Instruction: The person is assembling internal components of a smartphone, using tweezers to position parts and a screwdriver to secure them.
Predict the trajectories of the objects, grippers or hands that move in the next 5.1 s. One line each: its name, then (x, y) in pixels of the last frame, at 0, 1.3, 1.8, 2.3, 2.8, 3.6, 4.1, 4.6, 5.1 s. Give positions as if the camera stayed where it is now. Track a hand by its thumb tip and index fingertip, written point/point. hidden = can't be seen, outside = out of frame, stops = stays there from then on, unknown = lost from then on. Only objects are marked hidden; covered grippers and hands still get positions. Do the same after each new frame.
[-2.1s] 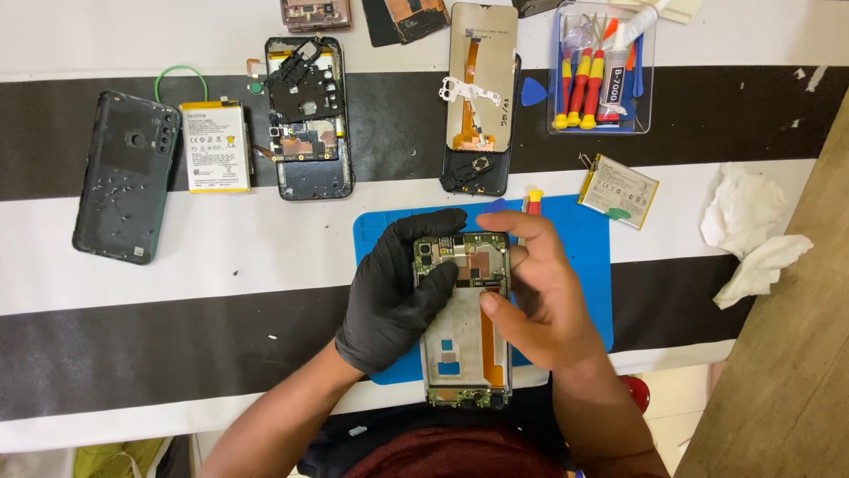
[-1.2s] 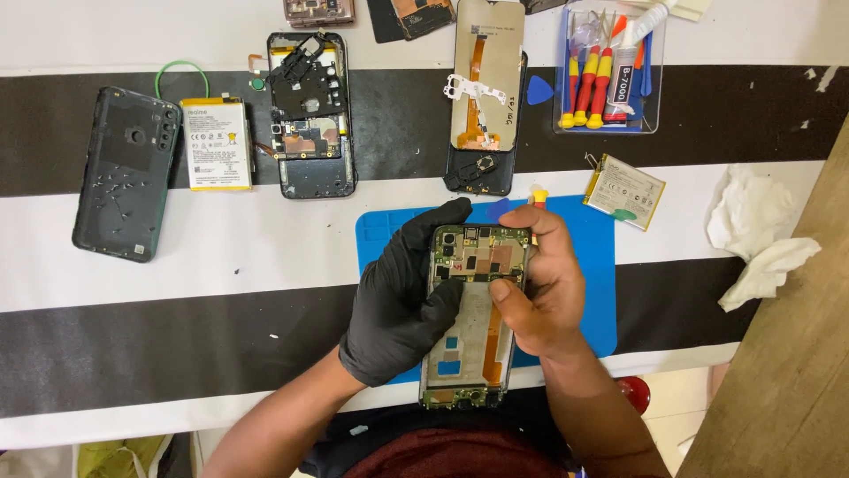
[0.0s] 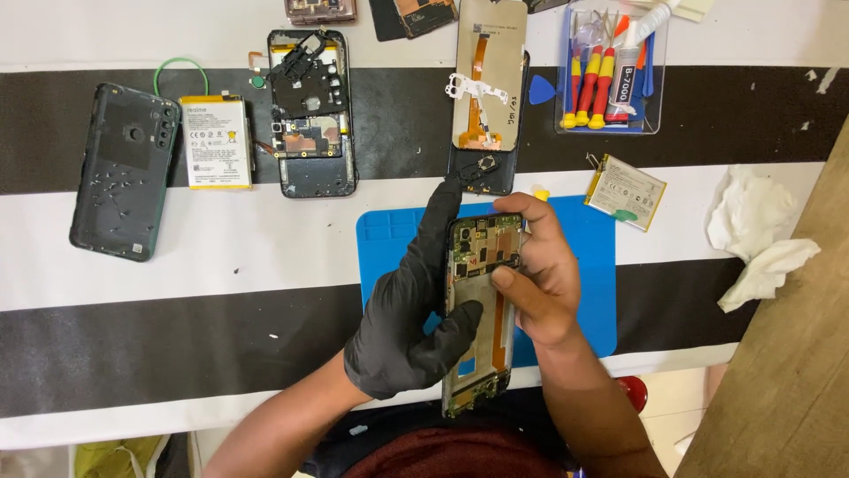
open smartphone chassis with green circuit board: (482, 312) (473, 298) (474, 297) (472, 297) (469, 295) (472, 302) (464, 291) (446, 286) (439, 305)
left hand: (472, 303)/(442, 199) (457, 272)/(458, 205) (454, 255)/(458, 226) (451, 250)/(445, 277) (443, 265)/(460, 250) (446, 261)/(413, 305) (445, 273)/(445, 200) (458, 233)/(462, 215) (465, 247)/(486, 251)
right hand: (498, 269)/(500, 206) (481, 268)/(506, 205) (482, 269)/(505, 205) (482, 268)/(506, 206) (487, 267)/(508, 215) (491, 280)/(518, 230) (472, 270)/(492, 223) (462, 284)/(476, 207) (453, 314)/(475, 228)

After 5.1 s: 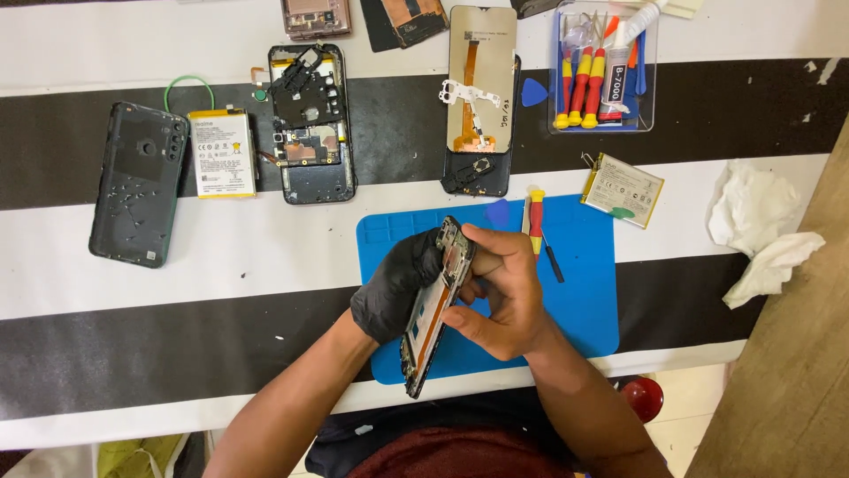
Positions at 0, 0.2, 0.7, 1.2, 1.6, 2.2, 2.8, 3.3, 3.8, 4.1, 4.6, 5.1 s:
open smartphone chassis with green circuit board: (434, 305) (433, 305) (419, 285) (420, 275) (426, 283) (449, 340) (455, 341) (455, 333) (454, 328) (454, 327) (455, 324) (459, 321)
metal tweezers: (524, 215) (524, 215) (524, 215) (524, 235) (560, 259) (596, 321) (593, 342) (582, 345) (570, 343) (580, 324) (579, 326) (588, 307)
left hand: (459, 249)/(481, 252) (470, 253)/(485, 254) (424, 227)/(426, 247) (428, 220)/(435, 237) (433, 226)/(445, 240) (468, 282)/(474, 287) (471, 281)/(480, 286) (455, 273)/(477, 268) (447, 267)/(470, 265) (447, 266)/(468, 263) (460, 259)/(467, 234) (454, 247)/(467, 230)
right hand: (447, 313)/(467, 230) (442, 316)/(464, 232) (575, 224)/(582, 212) (514, 258)/(528, 266) (530, 276)/(526, 268) (528, 300)/(570, 303) (519, 317)/(565, 321) (512, 309)/(553, 317) (503, 303)/(545, 314) (511, 290)/(554, 303) (515, 289)/(545, 301) (522, 283)/(556, 289)

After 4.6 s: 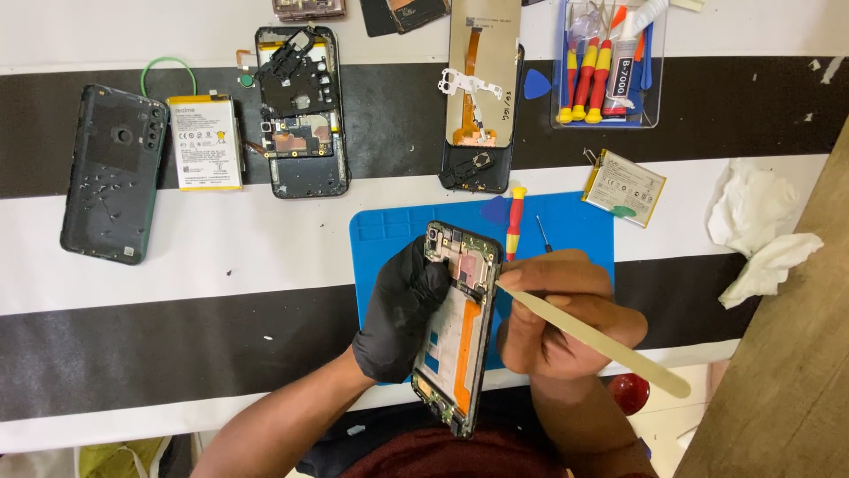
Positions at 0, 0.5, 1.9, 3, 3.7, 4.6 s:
open smartphone chassis with green circuit board: (455, 327) (459, 324) (455, 325) (458, 322) (433, 347) (451, 325)
metal tweezers: (594, 339) (604, 319) (573, 346) (617, 345) (638, 322) (602, 339)
left hand: (462, 260)/(467, 233) (455, 248)/(467, 229) (460, 265)/(450, 228) (438, 269)/(451, 244) (446, 282)/(440, 304) (433, 272)/(450, 262)
right hand: (522, 295)/(554, 309) (530, 289)/(566, 296) (516, 320)/(543, 319) (568, 329)/(595, 323) (595, 325)/(605, 312) (543, 328)/(572, 315)

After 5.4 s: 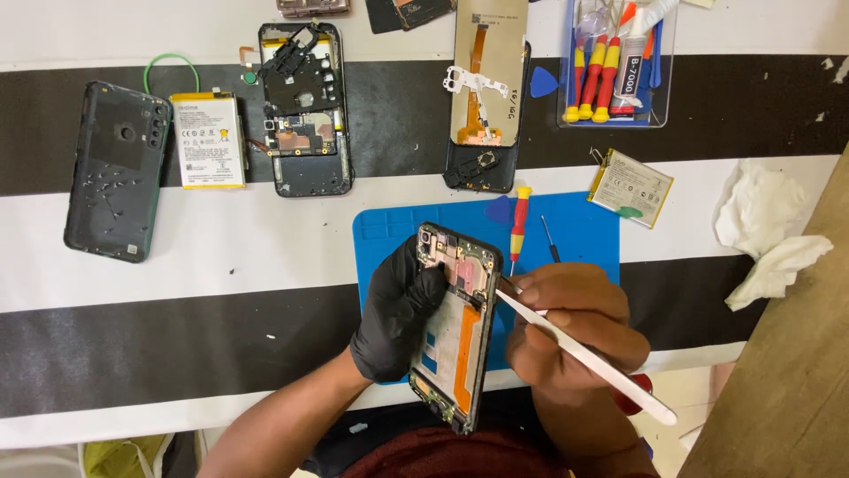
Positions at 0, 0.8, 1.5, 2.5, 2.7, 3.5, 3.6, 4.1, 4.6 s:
open smartphone chassis with green circuit board: (454, 327) (450, 325) (453, 323) (437, 249) (443, 248) (450, 223) (445, 222) (435, 221) (430, 219)
metal tweezers: (586, 356) (602, 333) (577, 345) (577, 237) (531, 269) (494, 268) (489, 285) stops
small black screwdriver: (552, 246) (552, 246) (552, 246) (552, 246) (552, 246) (552, 246) (552, 246) (582, 245) (607, 224)
left hand: (438, 269)/(455, 258) (436, 263)/(462, 250) (469, 261)/(463, 221) (446, 194)/(450, 186) (455, 190)/(455, 179) (439, 186)/(432, 138) (430, 183)/(429, 140) (421, 184)/(428, 145) (414, 175)/(430, 140)
right hand: (529, 324)/(567, 324) (550, 318)/(579, 311) (514, 317)/(537, 316) (550, 235)/(543, 237) (513, 280)/(510, 281) (491, 292)/(502, 317) (513, 282)/(522, 297) (594, 259)/(602, 258) (600, 227)/(618, 194)

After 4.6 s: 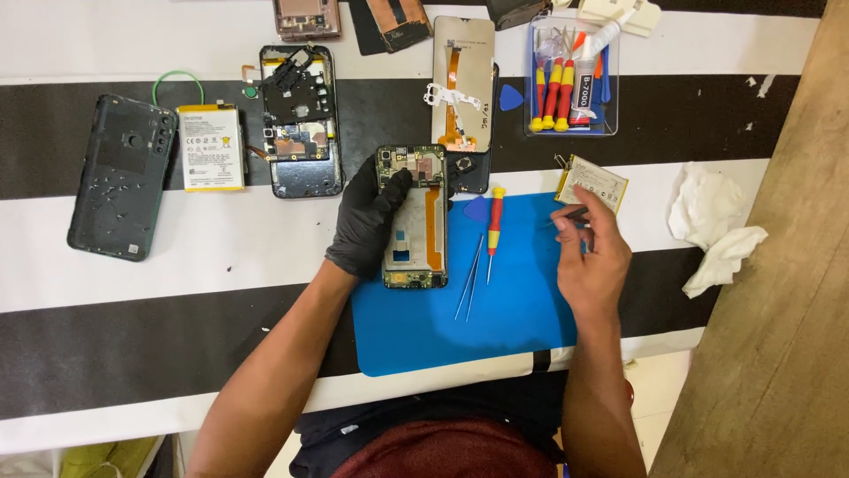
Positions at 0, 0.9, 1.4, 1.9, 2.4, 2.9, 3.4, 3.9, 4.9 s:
open smartphone chassis with green circuit board: (414, 216) (416, 219) (420, 232) (430, 250) (441, 266) (440, 266) (411, 235) (390, 211) (397, 215)
small black screwdriver: (570, 216) (559, 222) (560, 214) (560, 210) (574, 230) (545, 213) (542, 190) (511, 197) (515, 198)
left hand: (399, 176)/(413, 147) (392, 177)/(414, 157) (429, 193)/(424, 157) (444, 213)/(420, 177) (438, 242)/(436, 222) (438, 236)/(438, 223) (403, 195)/(407, 186) (401, 158)/(380, 147) (423, 193)/(409, 174)
right hand: (565, 219)/(578, 190) (562, 213)/(570, 189) (566, 207)/(583, 182) (568, 205)/(587, 177) (586, 233)/(628, 210) (560, 217)/(601, 203) (569, 175)/(596, 153) (508, 193)/(512, 170) (496, 232)/(509, 203)

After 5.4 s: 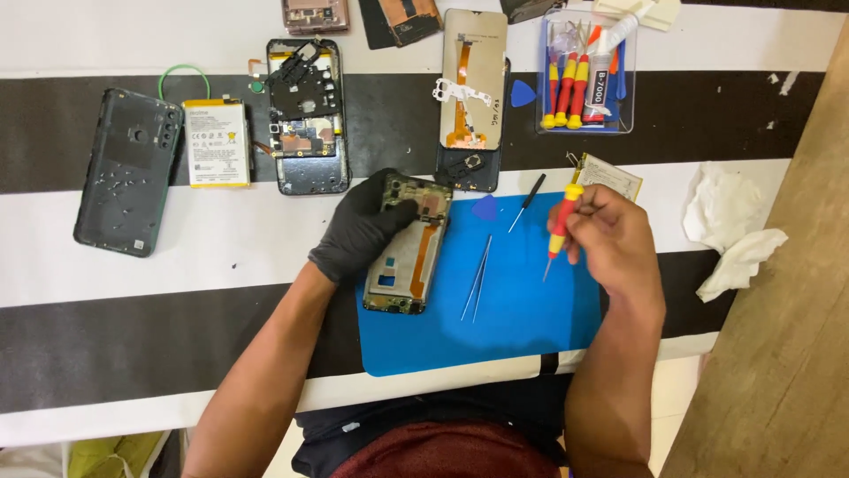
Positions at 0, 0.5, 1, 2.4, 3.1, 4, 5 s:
red and yellow screwdriver: (561, 224) (555, 206) (528, 182) (725, 209) (652, 95) (670, 93) (551, 146)
crumpled white tissue: (728, 228) (728, 228) (728, 228) (707, 188) (658, 60) (656, 70) (672, 89)
left hand: (422, 205)/(412, 183) (425, 198)/(409, 172) (432, 196)/(411, 171) (420, 198)/(415, 195) (418, 197)/(417, 193) (419, 195)/(418, 194) (442, 195)/(416, 173)
right hand: (567, 218)/(559, 211) (564, 200)/(583, 150) (505, 194)/(539, 140) (715, 222)/(722, 230) (643, 92)/(655, 69) (658, 93)/(670, 78) (536, 154)/(560, 103)

